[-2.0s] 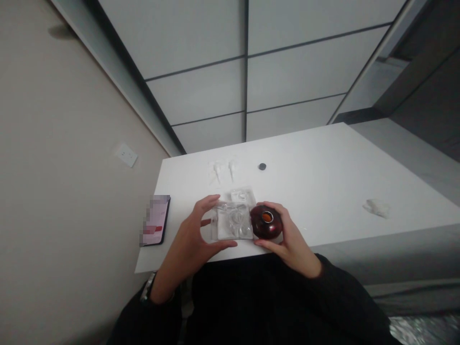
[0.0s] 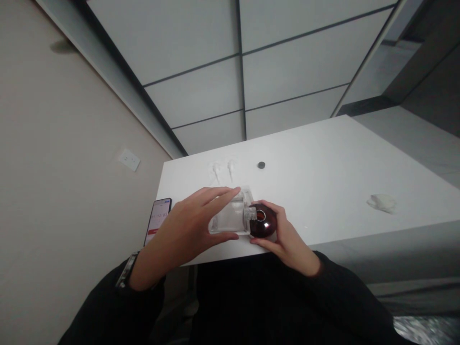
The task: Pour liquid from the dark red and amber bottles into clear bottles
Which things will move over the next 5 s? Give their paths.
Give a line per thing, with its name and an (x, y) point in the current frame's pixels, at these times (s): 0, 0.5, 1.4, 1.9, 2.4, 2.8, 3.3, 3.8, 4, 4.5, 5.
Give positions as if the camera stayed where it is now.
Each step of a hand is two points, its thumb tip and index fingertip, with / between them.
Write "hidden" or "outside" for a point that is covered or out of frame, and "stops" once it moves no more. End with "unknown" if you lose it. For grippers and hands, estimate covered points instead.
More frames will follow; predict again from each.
left hand: (237, 233)/(243, 190) (236, 233)/(242, 192) (236, 231)/(242, 190) (235, 229)/(243, 191) (234, 227)/(245, 192) (231, 225)/(243, 191) (231, 223)/(242, 199) (231, 222)/(243, 200) (230, 224)/(244, 200) (234, 227)/(245, 199) (235, 224)/(248, 198)

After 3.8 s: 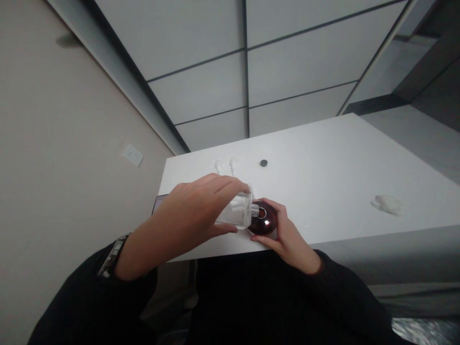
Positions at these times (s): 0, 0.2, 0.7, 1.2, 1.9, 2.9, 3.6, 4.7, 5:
clear square bottle: (235, 210) (236, 209) (241, 208) (247, 207) hidden hidden hidden (303, 201) (311, 201)
left hand: (231, 218)/(244, 196) (231, 220)/(245, 197) (234, 223)/(246, 196) (235, 221)/(249, 195) (238, 221)/(253, 197) (243, 223)/(257, 203) (253, 225)/(262, 206) (267, 228)/(274, 209) (271, 230)/(276, 212)

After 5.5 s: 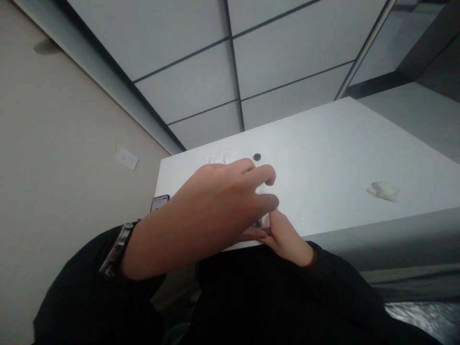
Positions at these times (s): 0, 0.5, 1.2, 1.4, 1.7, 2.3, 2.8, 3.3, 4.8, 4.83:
dark red bottle: hidden hidden (253, 214) (253, 215) (259, 214) (286, 204) (272, 203) (246, 212) stops
clear square bottle: hidden hidden (159, 223) (186, 207) (180, 207) (180, 207) hidden hidden hidden hidden
clear square bottle: hidden hidden (235, 195) (235, 195) (235, 195) (239, 191) (203, 211) (203, 214) (210, 212) (210, 212)
left hand: (259, 218)/(259, 210) (255, 215)/(260, 205) (210, 216)/(208, 185) (208, 209)/(206, 187) (216, 207)/(206, 179) (242, 204)/(239, 179) (212, 226)/(190, 187) (215, 227)/(202, 191) (224, 226)/(221, 188) (224, 226)/(221, 188)
right hand: (242, 230)/(247, 197) (241, 229)/(248, 198) (245, 233)/(254, 196) (246, 231)/(256, 196) (251, 229)/(262, 195) (275, 216)/(293, 183) (262, 215)/(278, 183) (238, 231)/(247, 194) stops

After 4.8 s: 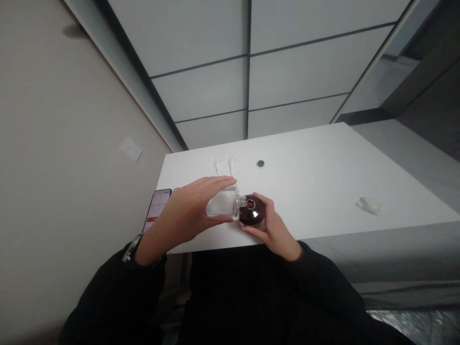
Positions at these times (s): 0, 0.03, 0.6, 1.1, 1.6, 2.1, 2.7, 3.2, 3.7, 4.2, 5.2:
clear square bottle: (223, 203) (223, 203) (224, 204) (225, 203) (226, 201) (227, 201) (229, 200) (231, 200) (235, 201) (241, 203) (251, 208)
left hand: (234, 218)/(235, 183) (234, 218)/(235, 183) (234, 218)/(238, 183) (234, 216)/(241, 184) (232, 214)/(242, 183) (231, 214)/(244, 184) (225, 211)/(242, 182) (225, 210)/(243, 184) (227, 209)/(245, 187) (230, 209)/(244, 192) (238, 200)/(246, 194)

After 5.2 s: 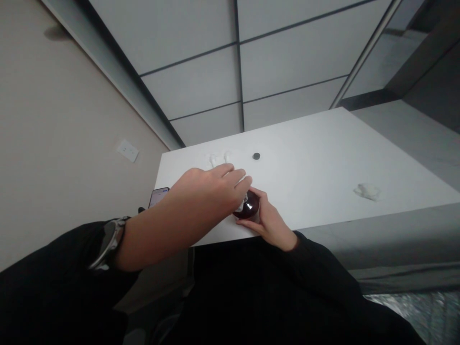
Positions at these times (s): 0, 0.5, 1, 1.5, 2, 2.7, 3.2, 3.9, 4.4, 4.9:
dark red bottle: (249, 206) (254, 207) (252, 205) (249, 204) (247, 202) (265, 180) (260, 178) stops
clear square bottle: (239, 201) (223, 171) (230, 173) (231, 172) (222, 195) (230, 185) (233, 187) stops
black bottle cap: (257, 156) (257, 156) (257, 156) (257, 156) (257, 156) (257, 156) (257, 156) (257, 154) (265, 163) (262, 166)
left hand: (227, 195)/(236, 188) (236, 188)/(240, 195) (251, 197)/(252, 211) (247, 193)/(252, 205) (230, 209)/(238, 174) (232, 193)/(230, 173) (224, 199)/(214, 166) (229, 199)/(223, 167) (227, 197)/(222, 170) (226, 198)/(222, 171)

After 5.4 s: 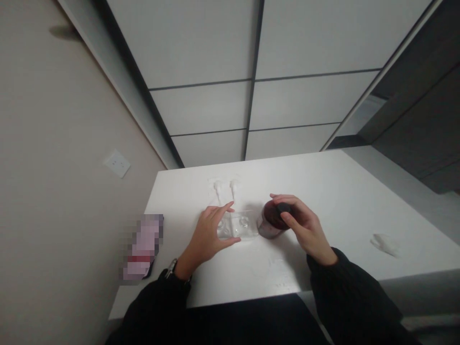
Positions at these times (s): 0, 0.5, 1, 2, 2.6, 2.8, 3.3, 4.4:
white pump dispenser top: (216, 188) (215, 187) (207, 184) (214, 224) stops
left hand: (239, 241)/(233, 203) (222, 190)/(218, 182) (210, 185)/(204, 174) (230, 238)/(221, 218) (229, 235)/(220, 215) (228, 235)/(221, 215) (228, 235)/(220, 216) (223, 227)/(214, 218)
right hand: (279, 213)/(273, 204) (323, 245)/(316, 235) (335, 243)/(324, 234) (324, 243)/(317, 239) (318, 243)/(313, 241) (318, 243)/(313, 241) (316, 243)/(312, 242) (314, 244)/(311, 244)

